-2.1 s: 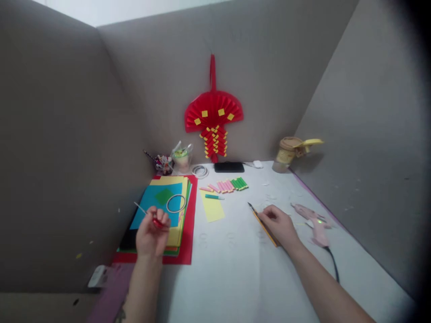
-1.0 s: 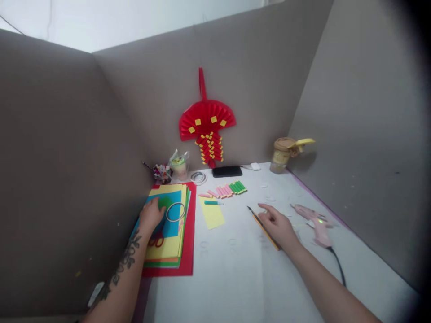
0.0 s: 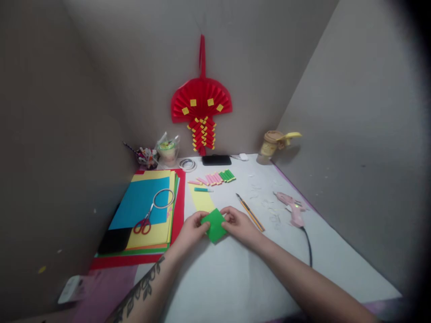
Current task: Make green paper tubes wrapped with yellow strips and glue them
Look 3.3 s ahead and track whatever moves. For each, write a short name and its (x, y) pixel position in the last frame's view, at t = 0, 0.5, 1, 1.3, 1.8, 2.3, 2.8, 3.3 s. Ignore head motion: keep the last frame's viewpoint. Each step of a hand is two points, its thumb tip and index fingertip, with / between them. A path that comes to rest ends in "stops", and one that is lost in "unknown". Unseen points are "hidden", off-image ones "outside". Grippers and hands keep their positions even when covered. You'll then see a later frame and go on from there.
red-handled scissors: (145, 220) (145, 220) (148, 216) (149, 212) (211, 213) (216, 210) (219, 218) (229, 209)
green paper square: (215, 225) (213, 218) (214, 220) (216, 220) (209, 235) (209, 222) (213, 228) (209, 226)
left hand: (210, 223)/(211, 217) (211, 221)/(209, 215) (152, 214)/(145, 212) (155, 207)/(152, 213) (204, 212)/(207, 213) (210, 219)/(207, 217) (214, 227)/(213, 222) (209, 225)/(206, 212)
right hand: (223, 223)/(221, 215) (221, 218)/(224, 211) (221, 219)/(223, 212) (221, 219)/(225, 219) (213, 229)/(217, 230) (228, 212)/(225, 217) (219, 226)/(214, 223) (228, 215)/(225, 212)

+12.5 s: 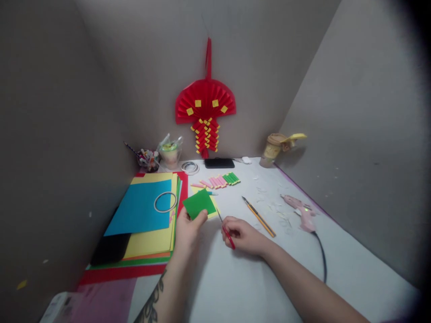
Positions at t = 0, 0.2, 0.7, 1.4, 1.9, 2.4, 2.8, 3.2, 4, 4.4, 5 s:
green paper square: (199, 205) (201, 207) (202, 208) (202, 208) (202, 208) (202, 208) (202, 208) (203, 208) (205, 208) (206, 209) (207, 211)
left hand: (207, 210)/(201, 203) (209, 211)/(201, 202) (212, 213)/(202, 202) (211, 213)/(202, 202) (211, 212)/(201, 201) (211, 212)/(202, 201) (211, 212)/(202, 201) (213, 213)/(202, 202) (213, 214)/(203, 203) stops

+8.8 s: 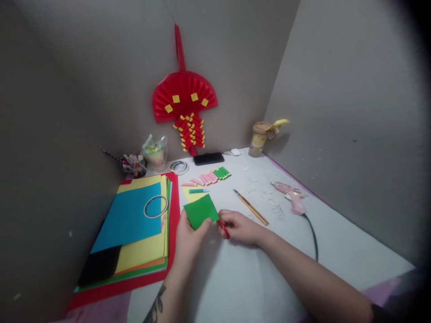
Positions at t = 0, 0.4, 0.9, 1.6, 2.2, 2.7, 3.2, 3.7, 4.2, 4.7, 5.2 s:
red-handled scissors: (221, 223) (221, 223) (223, 223) (224, 222) (224, 219) (225, 220) (225, 220) (233, 201) (227, 209) (228, 206) (220, 221)
green paper square: (201, 212) (203, 212) (203, 213) (205, 213) (206, 214) (207, 214) (207, 214) (204, 213) (207, 215) (183, 204) (189, 205)
left hand: (210, 218)/(199, 206) (211, 218)/(200, 207) (212, 218)/(202, 207) (214, 220)/(203, 208) (215, 219)/(203, 208) (215, 220)/(204, 207) (216, 220)/(204, 207) (204, 217)/(201, 209) (199, 212)/(191, 202) (190, 209)/(184, 204) (198, 211)/(189, 202)
right hand: (222, 234)/(221, 238) (222, 233)/(222, 236) (220, 233)/(224, 235) (219, 232)/(227, 232) (222, 234)/(224, 232) (219, 232)/(226, 232) (219, 229)/(228, 231) (230, 210)/(222, 210) (227, 222)/(215, 215) (231, 212)/(214, 219) (220, 234)/(222, 232)

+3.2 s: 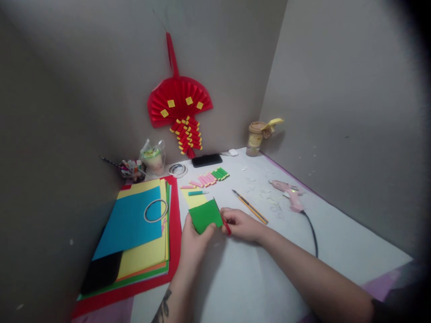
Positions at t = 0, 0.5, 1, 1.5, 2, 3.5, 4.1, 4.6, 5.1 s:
red-handled scissors: (224, 221) (231, 201) (226, 211) (226, 207) (220, 222) (217, 229) stops
green paper square: (206, 216) (204, 215) (206, 217) (182, 208) (188, 208) (192, 210) stops
left hand: (215, 222)/(203, 210) (204, 220)/(200, 211) (199, 215)/(190, 205) (189, 212)/(184, 207) (197, 214)/(188, 205) (200, 216)/(189, 205) stops
right hand: (218, 230)/(228, 232) (229, 211)/(221, 211) (226, 223)/(214, 216) (230, 213)/(214, 221) (220, 235)/(222, 233) (219, 245)/(220, 246) (219, 245)/(219, 245) (219, 244)/(220, 246) (218, 243)/(223, 243)

